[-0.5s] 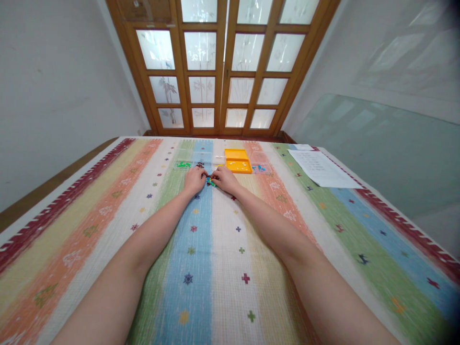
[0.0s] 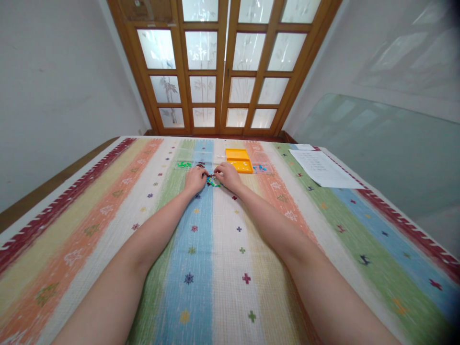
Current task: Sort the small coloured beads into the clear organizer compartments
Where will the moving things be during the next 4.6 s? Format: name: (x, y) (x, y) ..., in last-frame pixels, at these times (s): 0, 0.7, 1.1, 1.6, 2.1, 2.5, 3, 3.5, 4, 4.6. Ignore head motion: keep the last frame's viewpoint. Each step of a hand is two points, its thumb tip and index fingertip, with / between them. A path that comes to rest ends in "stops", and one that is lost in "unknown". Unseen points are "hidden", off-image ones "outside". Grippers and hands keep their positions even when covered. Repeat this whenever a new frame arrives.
small yellow bead: hidden hidden hidden (212, 177) (217, 171) (224, 164) hidden hidden hidden hidden
right hand: (216, 173)/(215, 174) (223, 167)/(219, 167) (213, 179)/(210, 180) (214, 178)/(212, 179) (218, 171)/(217, 172) (227, 166)/(223, 165) (228, 165)/(224, 165) (229, 180)/(227, 180) stops

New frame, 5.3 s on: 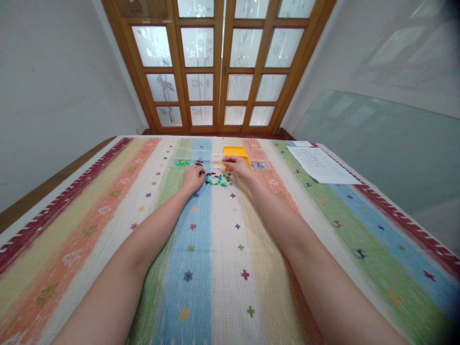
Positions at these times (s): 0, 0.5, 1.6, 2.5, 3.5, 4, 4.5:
small yellow bead: hidden hidden hidden hidden (221, 176) (225, 164) (221, 163)
right hand: (224, 164)/(223, 162) (224, 162)/(222, 158) (224, 180)/(222, 180) (222, 180)/(219, 180) (226, 178)/(222, 179) (228, 167)/(226, 166) (226, 166)/(221, 165)

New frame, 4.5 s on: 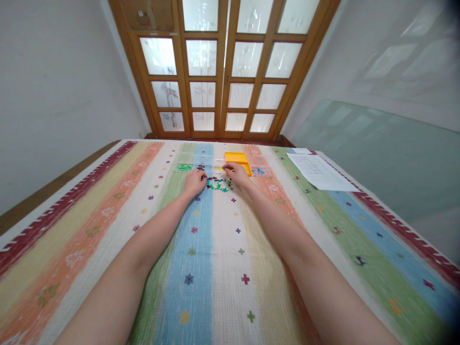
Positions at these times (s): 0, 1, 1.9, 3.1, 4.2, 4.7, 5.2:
right hand: (227, 172)/(222, 170) (225, 180)/(224, 180) (227, 168)/(223, 164) (223, 179)/(219, 181) (228, 169)/(223, 167) (228, 169)/(224, 170) (220, 177)/(218, 179)

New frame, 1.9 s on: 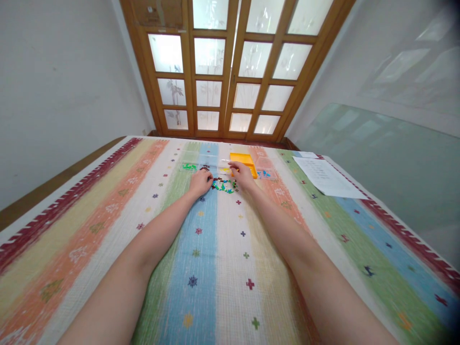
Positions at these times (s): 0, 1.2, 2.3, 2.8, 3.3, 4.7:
right hand: (233, 169)/(228, 165) (227, 180)/(223, 182) (233, 170)/(228, 168) (233, 171)/(230, 171) (225, 178)/(223, 180) (229, 169)/(225, 166)

